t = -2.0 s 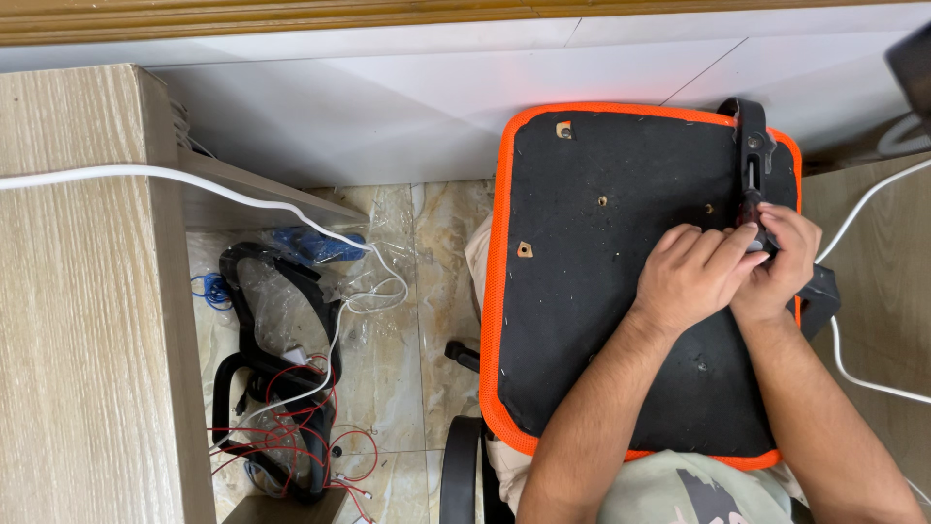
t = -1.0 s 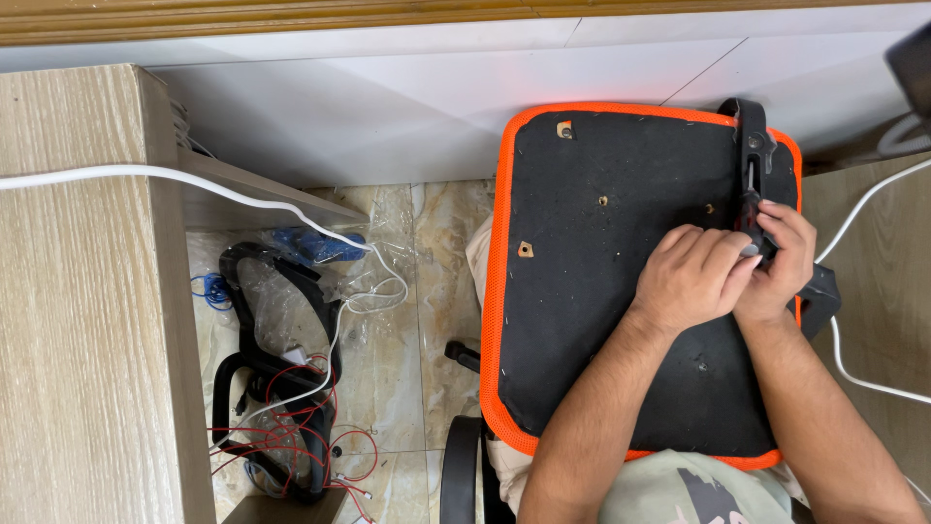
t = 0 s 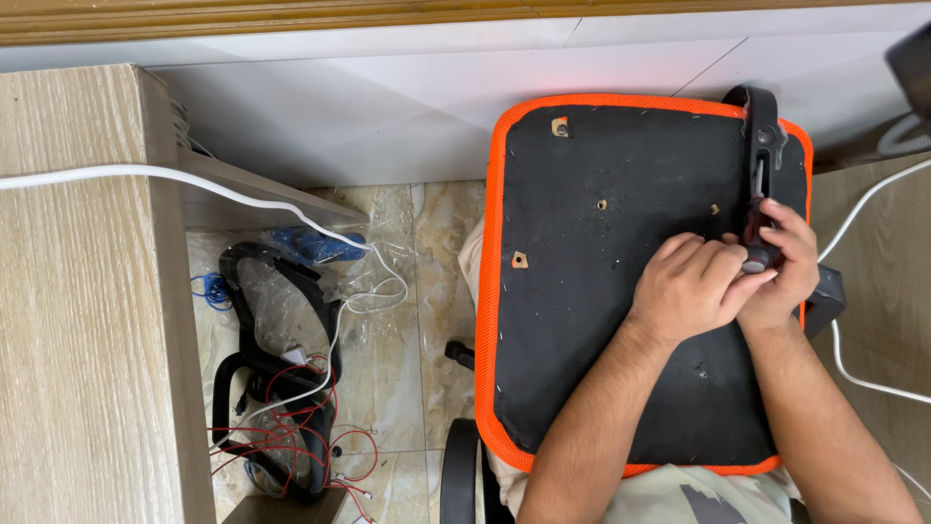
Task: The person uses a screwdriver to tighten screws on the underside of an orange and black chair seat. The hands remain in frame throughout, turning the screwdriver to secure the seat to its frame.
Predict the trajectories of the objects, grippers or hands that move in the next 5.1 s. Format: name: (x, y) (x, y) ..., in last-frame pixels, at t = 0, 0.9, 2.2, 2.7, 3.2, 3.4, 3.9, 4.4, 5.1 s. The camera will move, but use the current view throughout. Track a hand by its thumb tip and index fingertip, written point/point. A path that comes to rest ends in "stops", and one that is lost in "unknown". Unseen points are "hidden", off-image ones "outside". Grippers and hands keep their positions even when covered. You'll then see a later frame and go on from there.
left hand: (767, 276)/(737, 258) (763, 271)/(739, 247) (772, 281)/(731, 256) (763, 267)/(734, 247) (751, 256)/(736, 229) (760, 262)/(742, 235) (765, 269)/(724, 257) stops
right hand: (725, 228)/(768, 231) (721, 234)/(764, 237) (741, 247)/(776, 250) (732, 250)/(782, 240) (770, 226)/(756, 197) (757, 240)/(760, 203) (772, 279)/(756, 215) (759, 261)/(750, 219) (777, 265)/(748, 226)

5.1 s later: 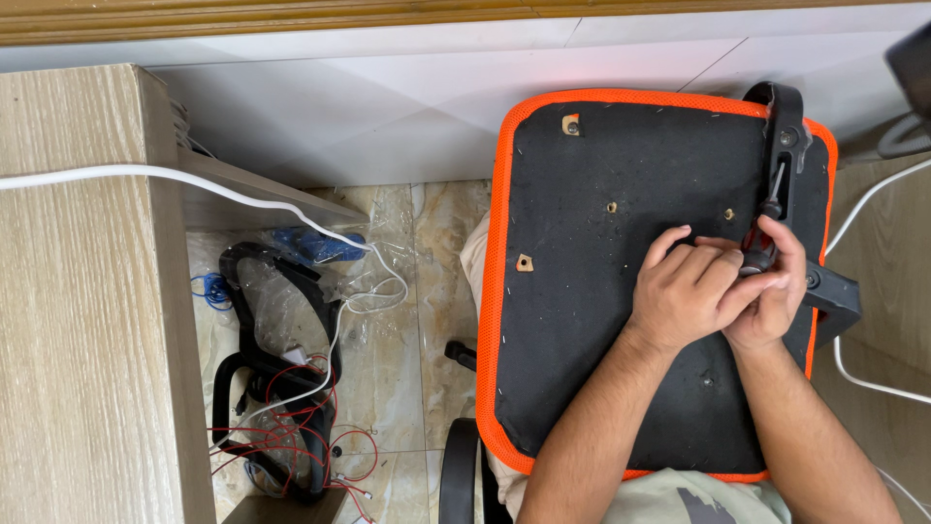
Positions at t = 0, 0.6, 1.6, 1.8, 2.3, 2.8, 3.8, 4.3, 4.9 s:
left hand: (776, 282)/(737, 260) (773, 278)/(748, 251) (763, 285)/(733, 259) (766, 287)/(732, 259) (769, 284)/(765, 247) (779, 289)/(761, 247) (780, 284)/(761, 256) (769, 283)/(752, 261) (768, 282)/(740, 265)
right hand: (785, 272)/(756, 232) (778, 264)/(757, 224) (785, 279)/(754, 221) (774, 271)/(755, 223) (787, 274)/(771, 223) (802, 288)/(780, 225) (799, 293)/(781, 226) (788, 278)/(770, 224) (795, 285)/(769, 217)

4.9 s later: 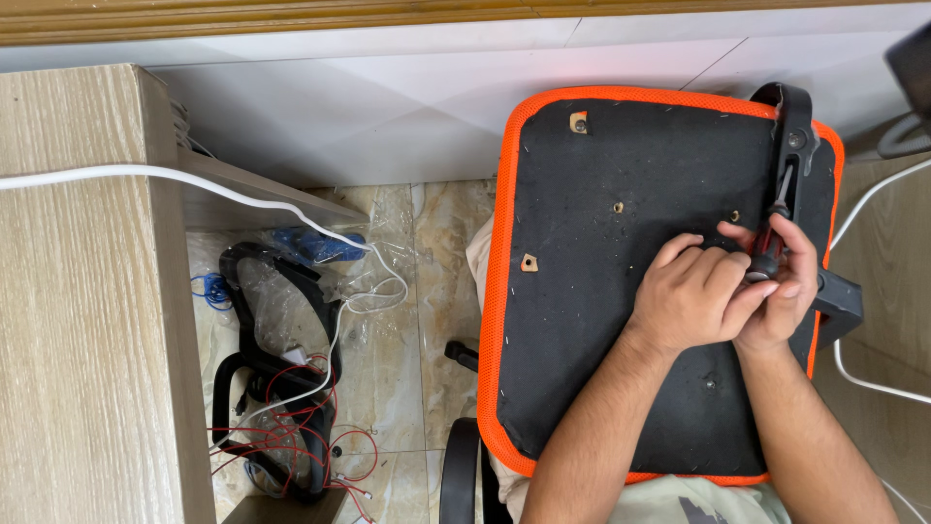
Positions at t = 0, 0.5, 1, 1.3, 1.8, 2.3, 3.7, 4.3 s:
left hand: (769, 284)/(742, 266) (772, 284)/(742, 292) (760, 288)/(753, 275) (762, 285)/(767, 263) (766, 290)/(779, 260) (771, 283)/(781, 255) (764, 281)/(769, 252) (762, 277)/(762, 252)
right hand: (797, 287)/(770, 218) (794, 297)/(777, 236) (790, 284)/(783, 240) (799, 288)/(793, 240) (798, 287)/(791, 239) (789, 280)/(786, 238) (788, 290)/(782, 235) (779, 287)/(776, 228)

